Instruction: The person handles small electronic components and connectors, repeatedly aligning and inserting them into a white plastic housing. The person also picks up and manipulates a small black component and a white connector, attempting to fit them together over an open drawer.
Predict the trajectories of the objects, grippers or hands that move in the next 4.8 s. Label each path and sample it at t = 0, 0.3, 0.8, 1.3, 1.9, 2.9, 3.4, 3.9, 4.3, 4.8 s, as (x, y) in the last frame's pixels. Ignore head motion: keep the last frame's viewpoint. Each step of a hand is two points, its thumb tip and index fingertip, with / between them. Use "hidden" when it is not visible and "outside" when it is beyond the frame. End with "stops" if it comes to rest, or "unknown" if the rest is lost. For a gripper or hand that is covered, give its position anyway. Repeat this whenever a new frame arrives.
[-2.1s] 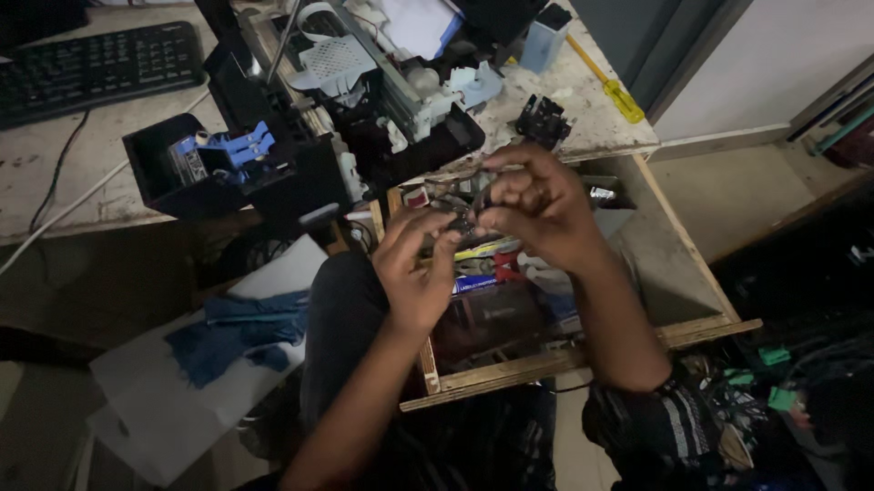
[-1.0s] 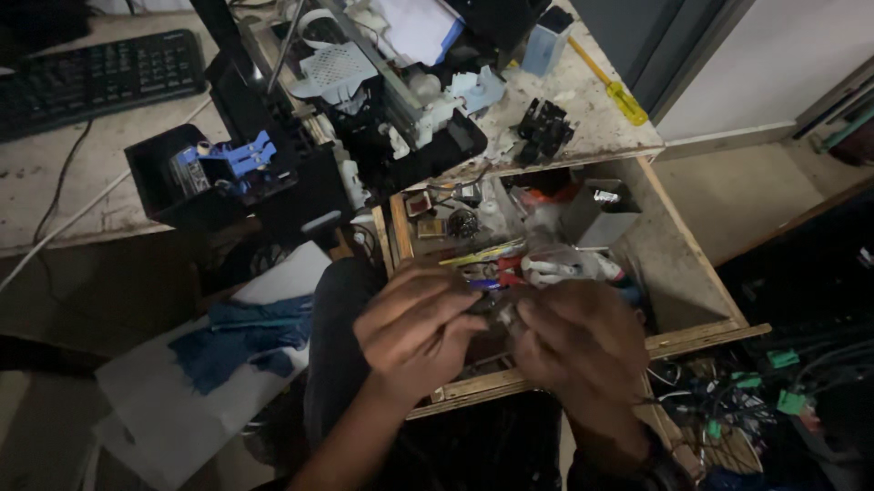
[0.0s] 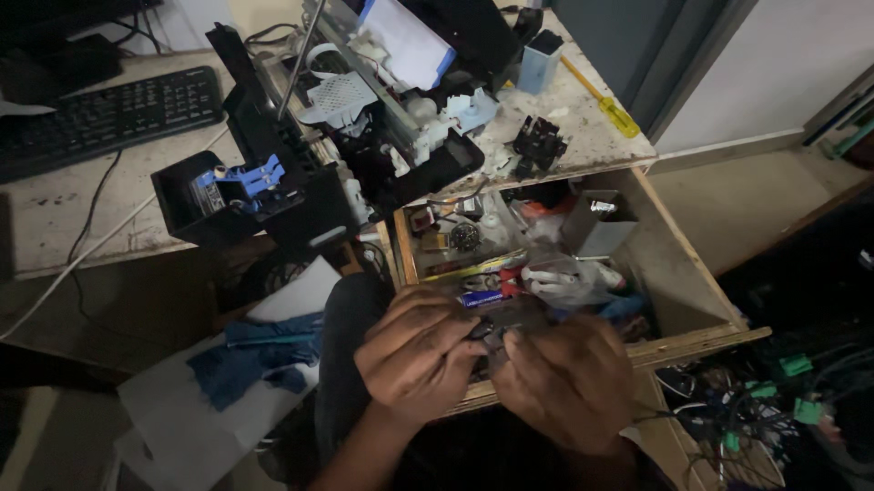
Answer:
translucent white plastic connector housing: (497, 344) (498, 345) (498, 340) (499, 342) (499, 345) (519, 343) (508, 343) (497, 347) stops
left hand: (496, 340)/(472, 318) (496, 341)/(473, 323) (497, 331)/(476, 317) (487, 327)/(478, 322) (483, 330)/(480, 319) (492, 329)/(487, 319) (493, 332)/(479, 322) (476, 325)/(479, 320) (482, 333)/(483, 325) (471, 334)/(482, 322)
right hand: (504, 350)/(511, 335) (511, 348)/(512, 332) (498, 351)/(508, 332) (502, 344)/(512, 330) (501, 357)/(514, 332) (532, 345)/(534, 330) (512, 354)/(523, 336) (506, 348)/(512, 331) (508, 355)/(515, 337) (507, 364)/(517, 335)

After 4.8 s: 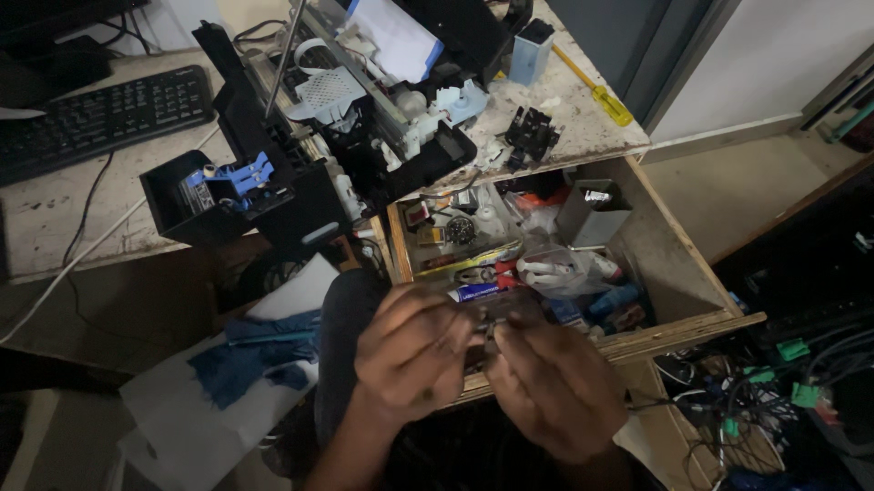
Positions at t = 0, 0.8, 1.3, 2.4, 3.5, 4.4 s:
small black plastic component: (482, 325) (475, 324) (479, 338) (478, 347) (475, 331) (476, 336)
translucent white plastic connector housing: (492, 341) (501, 322) (498, 340) (496, 354) (491, 344) (486, 355)
left hand: (462, 329)/(473, 316) (472, 326)/(481, 309) (468, 332)/(482, 323) (466, 347)/(479, 341) (472, 335)/(476, 321) (467, 342)/(477, 330)
right hand: (499, 357)/(508, 328) (511, 329)/(514, 307) (516, 336)/(510, 324) (510, 344)/(506, 332) (492, 344)/(508, 331) (484, 368)/(496, 355)

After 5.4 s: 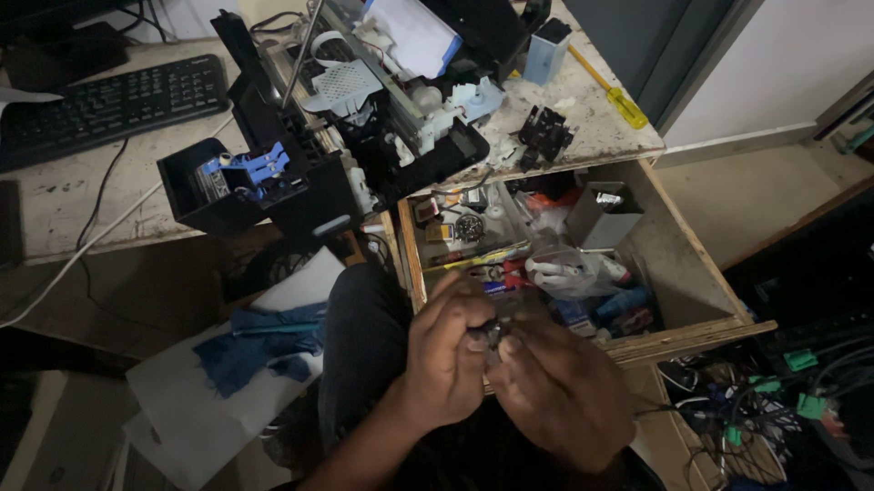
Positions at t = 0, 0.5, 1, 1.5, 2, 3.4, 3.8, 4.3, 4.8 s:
translucent white plastic connector housing: (497, 349) (496, 349) (490, 344) (487, 348) (485, 348) (476, 352) (491, 346) stops
left hand: (484, 331)/(490, 318) (480, 330)/(489, 327) (475, 330)/(488, 322) (472, 333)/(488, 327) (471, 333)/(491, 328) (467, 326)/(485, 321) (466, 317)/(485, 327) (464, 320)/(482, 326) (474, 321)/(485, 328)
right hand: (500, 350)/(511, 338) (497, 357)/(514, 349) (496, 354)/(504, 340) (486, 363)/(497, 355) (490, 359)/(503, 346) (491, 374)/(490, 356) (502, 352)/(508, 343) (495, 345)/(507, 336) (495, 351)/(504, 334)

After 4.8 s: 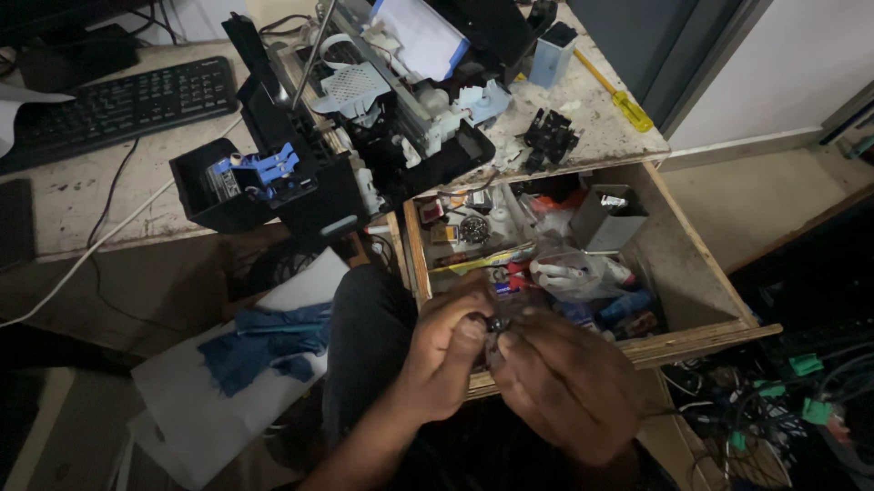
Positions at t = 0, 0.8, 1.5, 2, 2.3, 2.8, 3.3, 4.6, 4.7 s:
right hand: (501, 351)/(510, 333) (507, 342)/(514, 328) (502, 338)/(508, 322) (500, 335)/(508, 322) (507, 331)/(508, 318) (511, 336)/(514, 325) (517, 333)/(513, 325) (512, 335)/(512, 322) (515, 329)/(514, 319)

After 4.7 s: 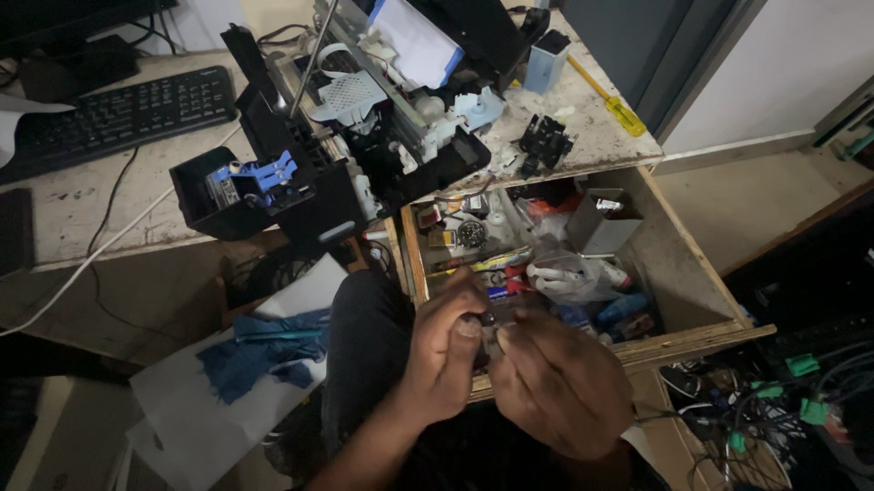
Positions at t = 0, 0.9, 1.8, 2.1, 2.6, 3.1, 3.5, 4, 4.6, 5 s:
translucent white plastic connector housing: (493, 342) (496, 341) (499, 343) (500, 342) (499, 341) (502, 320) (508, 325) (497, 341) (496, 339) (501, 323)
left hand: (474, 319)/(484, 321) (492, 321)/(485, 316) (486, 322)/(486, 320) (484, 324)/(485, 321) (483, 324)/(484, 314) (482, 316)/(476, 317) (474, 317)/(477, 314) stops
right hand: (511, 333)/(510, 324) (505, 344)/(511, 323) (512, 331)/(519, 318) (513, 336)/(519, 321) (504, 350)/(510, 356) (507, 321)/(512, 306) (512, 329)/(520, 313) (507, 340)/(508, 357) (511, 339)/(512, 346) (512, 323)/(520, 301)

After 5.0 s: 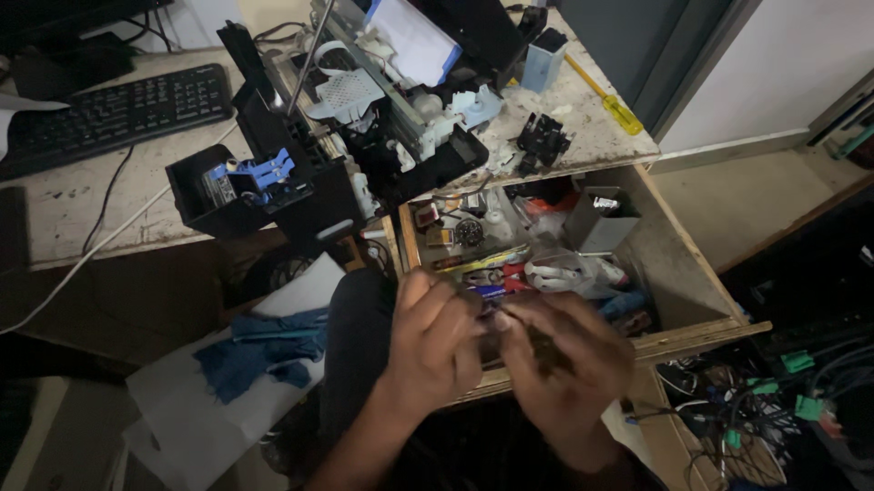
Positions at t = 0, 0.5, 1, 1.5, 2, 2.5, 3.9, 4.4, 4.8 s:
small black plastic component: (486, 312) (480, 309) (478, 313) (473, 313) (477, 314) (475, 316) (487, 336) stops
translucent white plastic connector housing: (498, 319) (498, 328) (486, 330) (481, 329) (495, 319) (510, 322) (507, 339) (510, 348) (510, 348)
left hand: (472, 320)/(471, 312) (476, 310)/(473, 307) (472, 316)/(475, 311) (459, 309)/(477, 329) (461, 308)/(488, 316) (466, 325)/(490, 329) (481, 323)/(487, 315) (479, 328)/(487, 328) (480, 326)/(492, 325)
right hand: (510, 319)/(518, 297) (514, 320)/(511, 311) (499, 333)/(501, 314) (503, 326)/(496, 312) (517, 307)/(507, 297) (520, 321)/(528, 302) (520, 337)/(513, 310) (522, 340)/(518, 320) (522, 340)/(514, 318)

